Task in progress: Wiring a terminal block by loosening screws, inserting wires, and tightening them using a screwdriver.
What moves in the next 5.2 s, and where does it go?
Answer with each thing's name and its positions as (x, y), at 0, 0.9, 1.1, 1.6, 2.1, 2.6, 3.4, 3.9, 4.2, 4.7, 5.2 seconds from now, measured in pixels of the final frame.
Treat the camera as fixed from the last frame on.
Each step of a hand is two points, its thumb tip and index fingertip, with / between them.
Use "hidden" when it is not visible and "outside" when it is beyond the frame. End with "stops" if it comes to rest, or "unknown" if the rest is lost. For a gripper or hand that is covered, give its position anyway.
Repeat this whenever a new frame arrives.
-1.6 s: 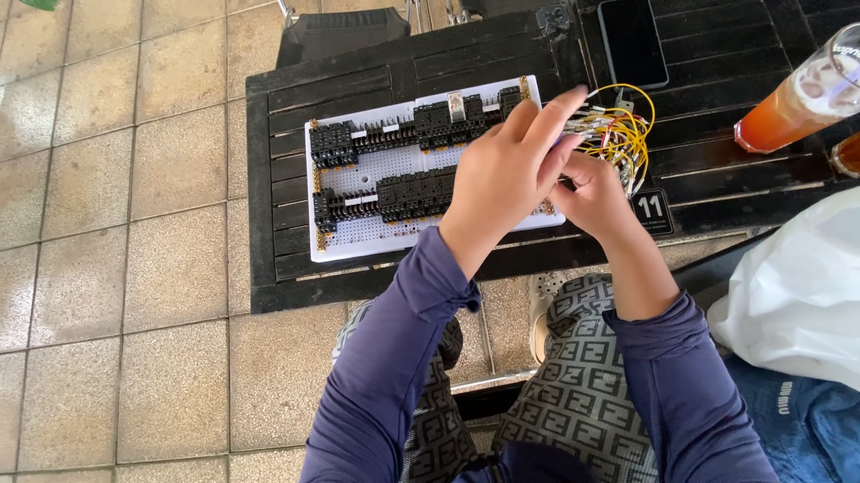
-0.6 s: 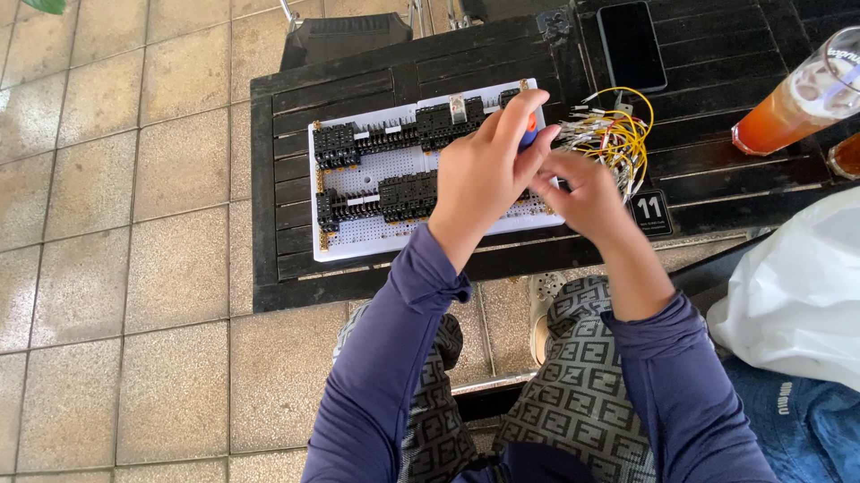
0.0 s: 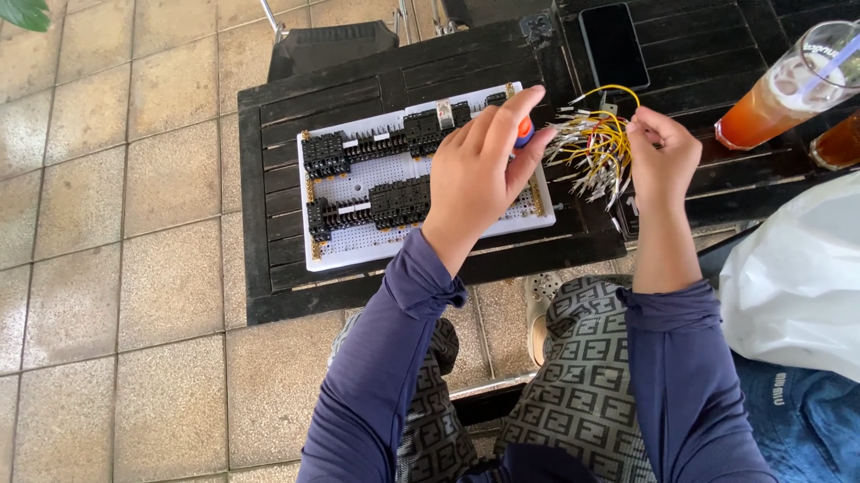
orange and blue screwdriver: (523, 134) (427, 210) (441, 225) (436, 210) (433, 199) (427, 185) (414, 160) (392, 168) (392, 168) (410, 164) (413, 163)
yellow wire with white ends: (628, 91) (478, 205) (506, 222) (503, 220) (499, 280) (505, 282) (592, 203) (577, 204) (577, 204) (577, 204) (549, 250)
left hand: (552, 135)/(541, 91) (450, 201)/(446, 165) (459, 223)/(463, 187) (453, 208)/(454, 183) (439, 199)/(440, 163) (481, 225)/(506, 192) (410, 162)/(395, 162) (401, 242)/(440, 224) (413, 457)/(485, 480) (405, 171)/(392, 157) (411, 164)/(397, 159)
right hand: (631, 127)/(639, 111) (517, 183)/(509, 182) (533, 173)/(532, 154) (530, 171)/(532, 164) (536, 216)/(527, 215) (534, 216)/(525, 221) (659, 94)/(649, 88) (610, 170)/(627, 131) (719, 379)/(705, 382) (565, 124)/(568, 108) (544, 187)/(542, 196)

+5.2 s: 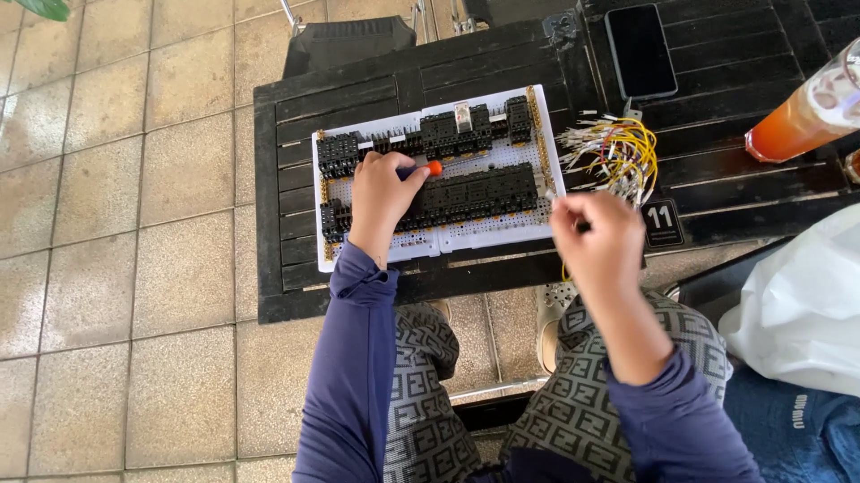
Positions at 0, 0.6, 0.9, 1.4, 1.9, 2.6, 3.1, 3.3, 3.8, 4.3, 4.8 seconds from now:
orange and blue screwdriver: (425, 169) (431, 163) (462, 179) (496, 184) (543, 164) (552, 177) (553, 164) (555, 173) (552, 175) (545, 170) (554, 169)
yellow wire with white ends: (564, 272) (549, 288) stops
left hand: (423, 171)/(409, 165) (429, 145)/(416, 133) (466, 165)/(453, 153) (523, 178)/(513, 155) (564, 168)/(568, 129) (577, 183)/(584, 135) (562, 170)/(575, 127) (559, 175)/(579, 129) (570, 179)/(579, 142) (562, 178)/(569, 138) (564, 176)/(579, 131)
right hand: (559, 199)/(556, 209) (546, 218)/(543, 225) (548, 216)/(547, 223) (544, 212)/(542, 212) (545, 212)/(541, 213) (556, 213)/(549, 225) (548, 214)/(543, 221) (549, 217)/(545, 222) (550, 215)/(547, 225) (548, 216)/(543, 222) (546, 215)/(542, 220)

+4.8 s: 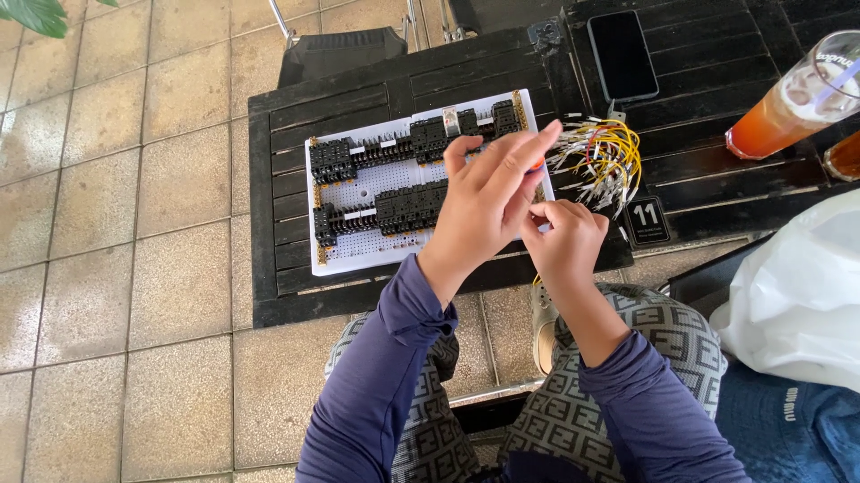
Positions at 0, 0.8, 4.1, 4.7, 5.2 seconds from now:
orange and blue screwdriver: (536, 165) (529, 163) (461, 191) (517, 183) (522, 190)
yellow wire with white ends: (535, 280) hidden (517, 277) (517, 277) hidden
left hand: (546, 172)/(557, 127) (544, 172)/(543, 131) (460, 208)/(451, 173) (523, 192)/(536, 161) (525, 193)/(545, 164)
right hand: (535, 214)/(531, 218) (535, 256)/(531, 231) (525, 224)/(528, 226) (527, 225)/(531, 230) (519, 231)/(526, 229)

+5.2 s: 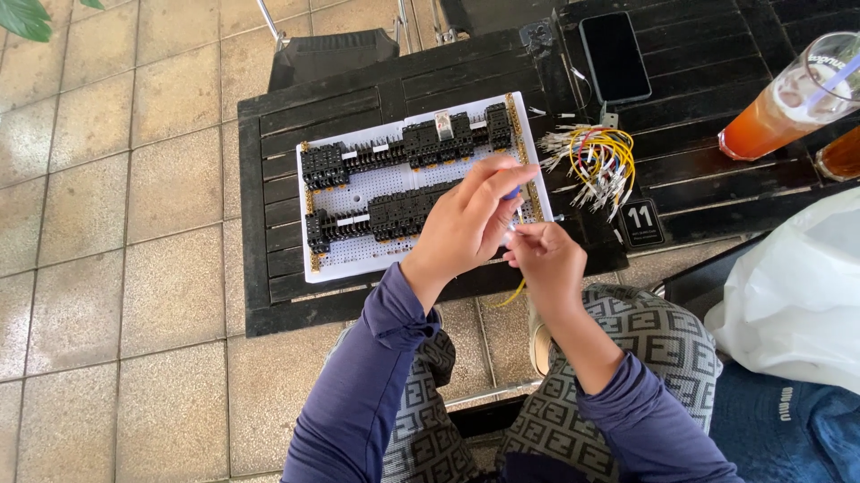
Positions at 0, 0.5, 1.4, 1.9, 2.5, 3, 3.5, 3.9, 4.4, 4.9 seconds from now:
yellow wire with white ends: (517, 291) (510, 304) (511, 297) (505, 294) stops
left hand: (515, 198)/(535, 169) (538, 206)/(550, 174) (525, 200)/(547, 168) stops

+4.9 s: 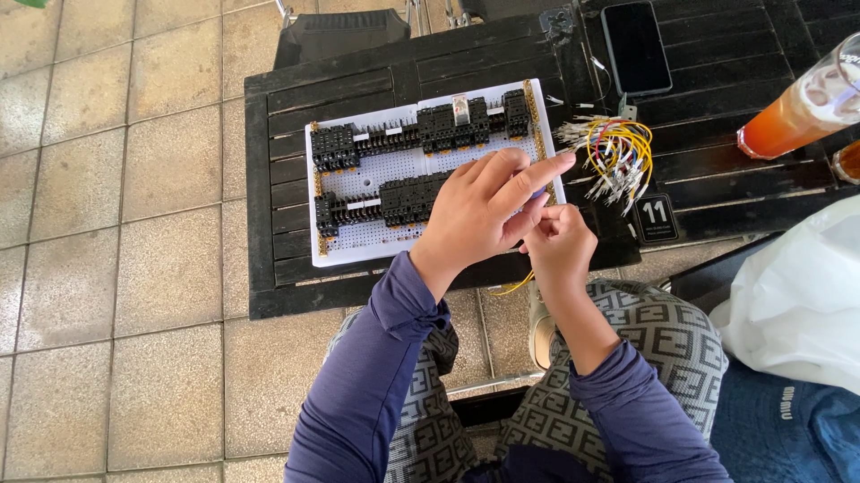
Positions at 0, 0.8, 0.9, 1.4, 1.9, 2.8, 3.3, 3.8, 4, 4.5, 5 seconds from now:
orange and blue screwdriver: (537, 195) (538, 196) (538, 196) (539, 199) (532, 181) (557, 170) (555, 167) (543, 168) (540, 165) (541, 153) (510, 169)
yellow wire with white ends: (523, 283) (522, 288) (521, 288) (521, 287) (523, 289) (535, 284) (541, 282) (548, 264) stops
red wire with white ends: hidden hidden hidden hidden hidden hidden hidden hidden hidden (636, 112) (671, 99)
left hand: (543, 191)/(571, 154) (543, 192)/(571, 157) (543, 192)/(571, 156) (544, 194)/(572, 159) (546, 184)/(558, 141) (559, 177)/(583, 142) (563, 180)/(587, 142) (550, 177)/(566, 137) (549, 177)/(566, 135) (541, 172)/(548, 118) (516, 173)/(511, 117)
right hand: (531, 217)/(536, 222) (533, 205)/(534, 222) (532, 207)/(535, 221) (533, 219)/(538, 223) (534, 216)/(537, 218) (532, 218)/(533, 215) (530, 217)/(532, 214) (601, 177)/(616, 170) (601, 163)/(617, 159) (603, 139)/(618, 139) (658, 141)/(658, 141)

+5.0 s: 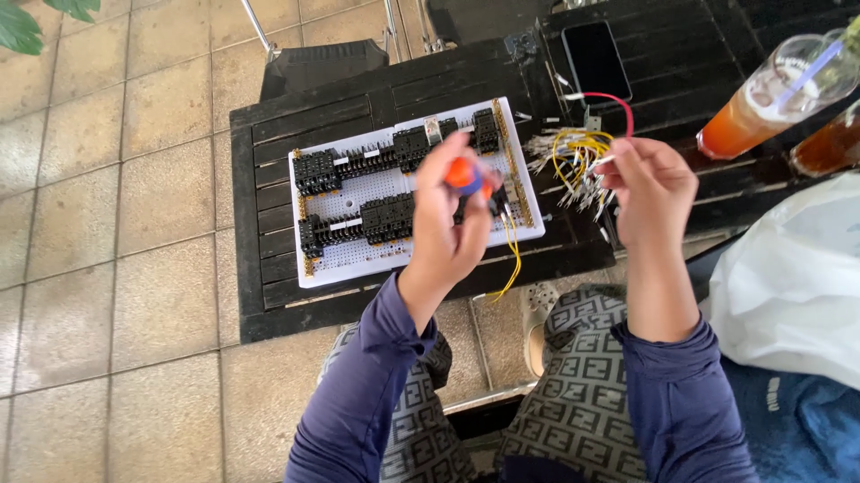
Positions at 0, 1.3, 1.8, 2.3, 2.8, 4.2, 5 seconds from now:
orange and blue screwdriver: (472, 181) (491, 228) (422, 192) (425, 193) (429, 193) (475, 159) (501, 160)
red wire with white ends: (623, 106) (538, 194) (500, 260) (498, 256) (494, 256) stops
left hand: (478, 184)/(467, 133) (520, 226)/(515, 181) (442, 173)/(439, 147) (444, 177)/(443, 148) (441, 184)/(444, 144) (496, 164)/(474, 114) (515, 161)/(517, 117)
right hand: (616, 146)/(617, 146) (558, 173)/(562, 161) (505, 222)/(502, 213) (508, 216)/(509, 215) (502, 219)/(505, 218) stops

